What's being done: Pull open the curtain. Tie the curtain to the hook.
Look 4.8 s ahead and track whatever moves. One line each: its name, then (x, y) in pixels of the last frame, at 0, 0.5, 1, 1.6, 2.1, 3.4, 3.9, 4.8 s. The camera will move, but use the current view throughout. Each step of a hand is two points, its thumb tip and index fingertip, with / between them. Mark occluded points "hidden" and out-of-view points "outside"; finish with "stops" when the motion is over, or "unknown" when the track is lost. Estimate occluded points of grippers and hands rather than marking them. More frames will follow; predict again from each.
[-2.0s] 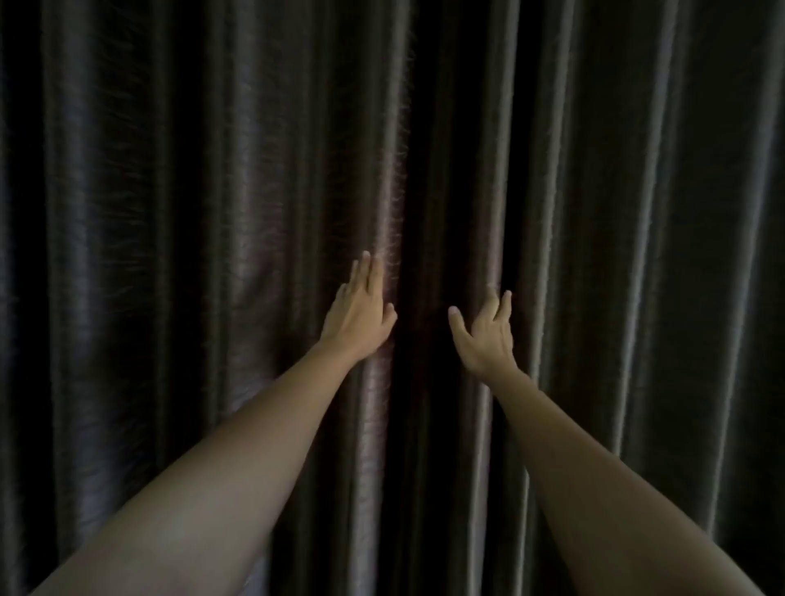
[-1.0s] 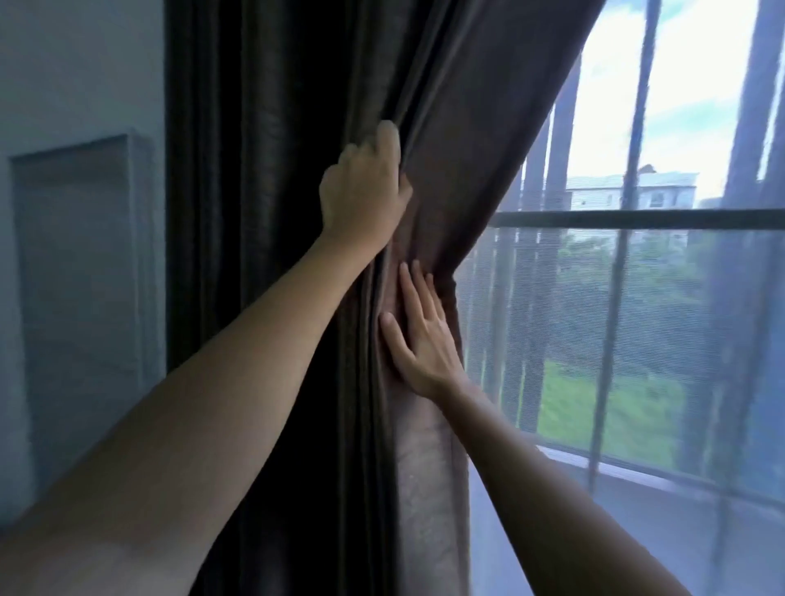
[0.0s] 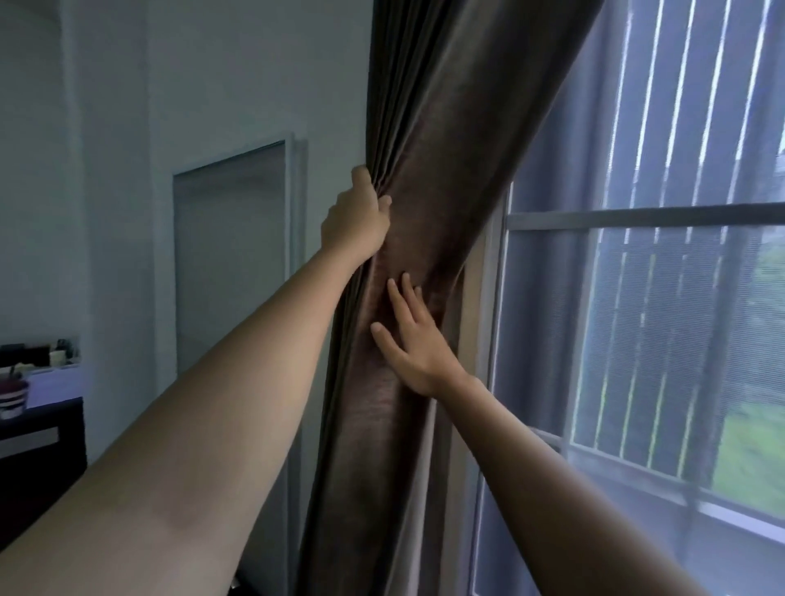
brown pleated curtain panel: (411, 264) (545, 268) hidden hidden hidden hidden hidden hidden
left hand: (386, 192)/(365, 168) (583, 189)/(594, 137) unknown
right hand: (374, 322)/(393, 278) (589, 373)/(599, 297) unknown

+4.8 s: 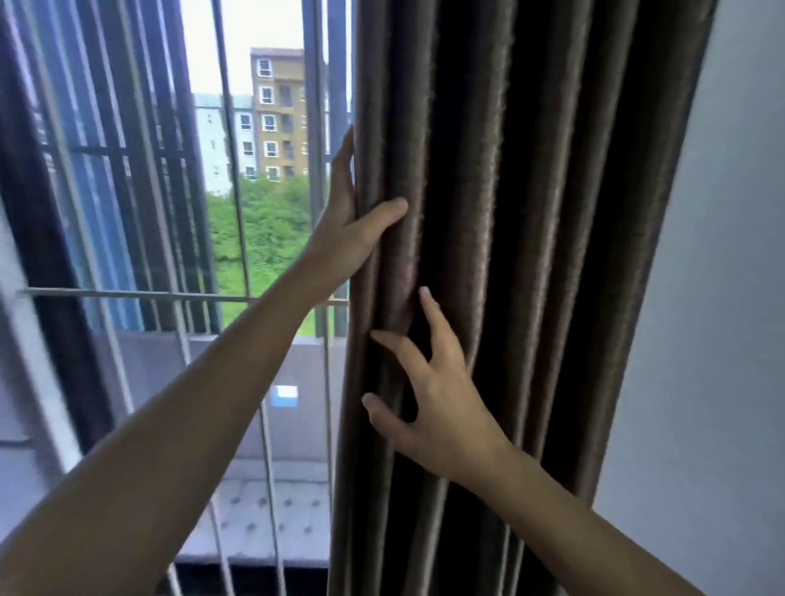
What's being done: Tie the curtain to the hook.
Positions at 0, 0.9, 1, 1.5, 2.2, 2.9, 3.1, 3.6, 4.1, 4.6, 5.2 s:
brown pleated curtain panel: (491, 295) (431, 352) (451, 358) (494, 386) (528, 378) (492, 406) (492, 403) (517, 410) (528, 431) (527, 423) (533, 436)
left hand: (402, 207)/(366, 139) (346, 313)/(363, 305) (377, 320)/(390, 304) (383, 351)/(413, 321) (423, 377)/(455, 342) (416, 364)/(430, 311) (407, 370)/(433, 331) (436, 375)/(449, 329) (446, 374)/(451, 312) (448, 376)/(460, 315) (464, 373)/(459, 303)
right hand: (365, 396)/(371, 328) (275, 480)/(307, 399) (289, 497)/(314, 413) (453, 345)/(522, 297) (440, 463)/(441, 423) (461, 386)/(493, 351) (457, 400)/(473, 367) (434, 476)/(423, 464) (526, 372)/(575, 341) (459, 475)/(450, 448) (534, 432)/(553, 387)

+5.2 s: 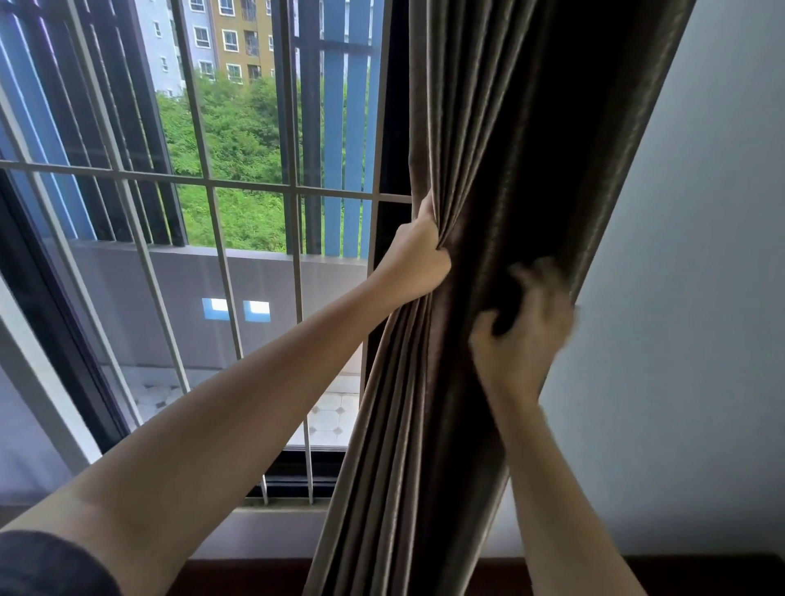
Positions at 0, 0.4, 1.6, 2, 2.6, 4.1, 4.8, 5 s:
brown pleated curtain panel: (491, 295) (446, 290) (447, 280) (446, 287) (447, 288) (568, 314) (581, 313) (544, 315)
brown fabric tieback strap: hidden (477, 408) (477, 408) (477, 408) (477, 408) (477, 408) (476, 419) (437, 398)
left hand: (431, 256)/(431, 187) (436, 262)/(432, 186) (423, 258)/(434, 241) (426, 242)/(422, 241) (424, 243)/(413, 236) (440, 376)/(442, 388) (474, 387)/(472, 393) (438, 378)/(429, 388)
right hand: (492, 310)/(515, 270) (470, 327)/(452, 279) (492, 242)/(443, 240) (492, 244)/(448, 244) (499, 254)/(451, 261) (532, 357)/(544, 349) (545, 349)/(548, 329) (511, 344)/(518, 333)

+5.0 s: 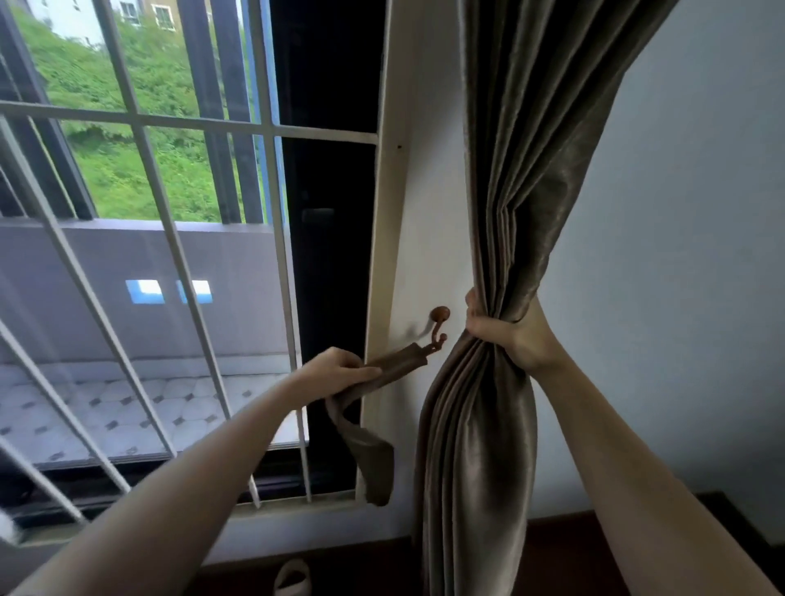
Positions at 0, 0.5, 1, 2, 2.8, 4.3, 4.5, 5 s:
brown pleated curtain panel: (505, 289) (387, 299) (377, 297) (390, 291) (386, 299) (395, 335) (393, 336) (394, 322)
brown fabric tieback strap: (356, 424) (137, 516) outside (390, 576) (387, 507) (348, 541) (340, 538) (351, 498)
left hand: (381, 371)/(370, 385) (326, 380)/(318, 391) (392, 408)/(381, 435) (419, 371)/(361, 334) (405, 361)/(370, 353) (363, 366)/(369, 358) (345, 360)/(353, 354) (361, 351)/(353, 324)
right hand: (464, 330)/(474, 313) (347, 311)/(363, 291) (327, 312)/(356, 270) (341, 311)/(353, 297) (420, 376)/(411, 358) (366, 423)/(369, 371) (362, 422)/(369, 367) (363, 413)/(384, 344)

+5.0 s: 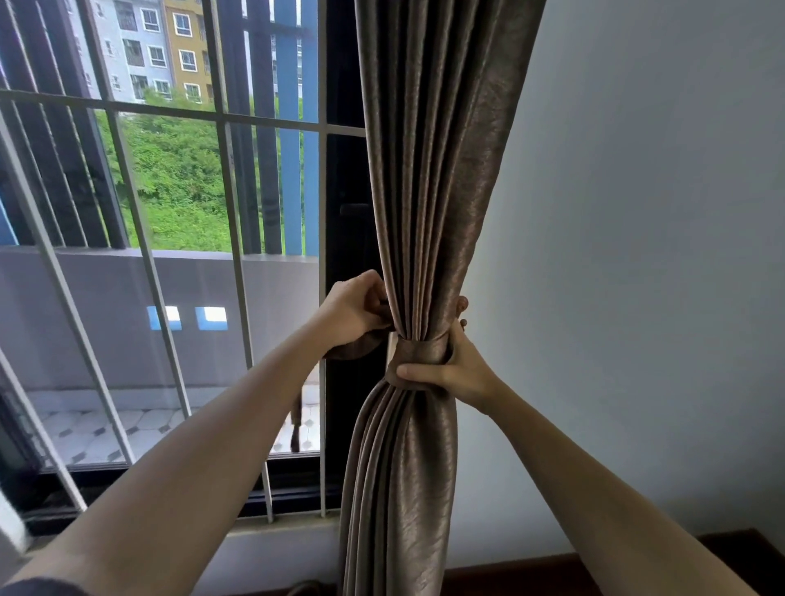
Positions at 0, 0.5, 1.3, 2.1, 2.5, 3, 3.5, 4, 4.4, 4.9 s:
brown pleated curtain panel: (423, 295) (416, 295) (413, 294) (400, 291) (402, 293) (406, 288) (405, 288) (399, 291) (390, 288) (391, 287)
brown fabric tieback strap: (417, 356) (414, 354) (410, 349) (390, 347) (393, 353) (418, 349) (432, 335) (444, 327) (427, 332) (428, 332)
left hand: (392, 323)/(384, 301) (388, 336)/(394, 328) (375, 320)/(380, 308) (320, 360)/(316, 368) (369, 384)/(345, 396) (399, 338)/(404, 353) (414, 319)/(403, 318) (417, 333)/(440, 324) (398, 343)/(415, 323) (403, 344)/(419, 323)
right hand: (398, 371)/(414, 315) (392, 378)/(421, 317) (398, 373)/(417, 318) (416, 387)/(403, 366) (425, 380)/(405, 355) (411, 389)/(406, 355) (452, 348)/(447, 343) (471, 325)/(470, 321) (467, 324)/(468, 317) (464, 327)/(456, 329)

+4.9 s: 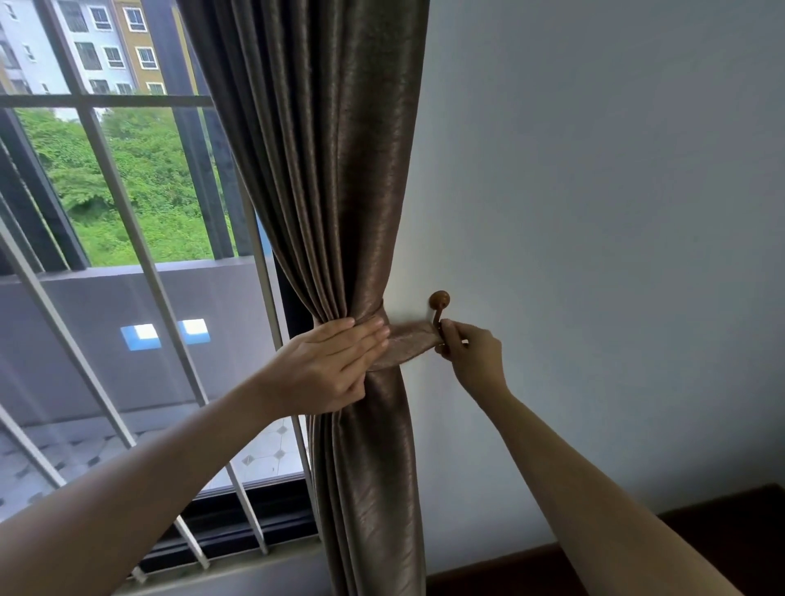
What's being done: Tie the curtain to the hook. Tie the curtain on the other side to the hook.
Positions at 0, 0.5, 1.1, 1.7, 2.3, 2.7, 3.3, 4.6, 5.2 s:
brown pleated curtain panel: (346, 295) (355, 293) (372, 313) (394, 320) (403, 331) (396, 327) (392, 321) (344, 448) hidden
left hand: (369, 363)/(387, 335) (384, 369)/(398, 340) (342, 398)/(347, 373) (350, 408)/(355, 399) (365, 429)/(360, 452) (369, 445)/(365, 429) (372, 439)/(376, 416) (34, 427)/(35, 395) outside
right hand: (446, 327)/(437, 329) (440, 326)/(454, 313) (408, 386)/(403, 390) (406, 413)/(416, 421) (428, 427)/(436, 444) (416, 449)/(433, 404) (408, 420)/(405, 417) (81, 463)/(114, 407) outside

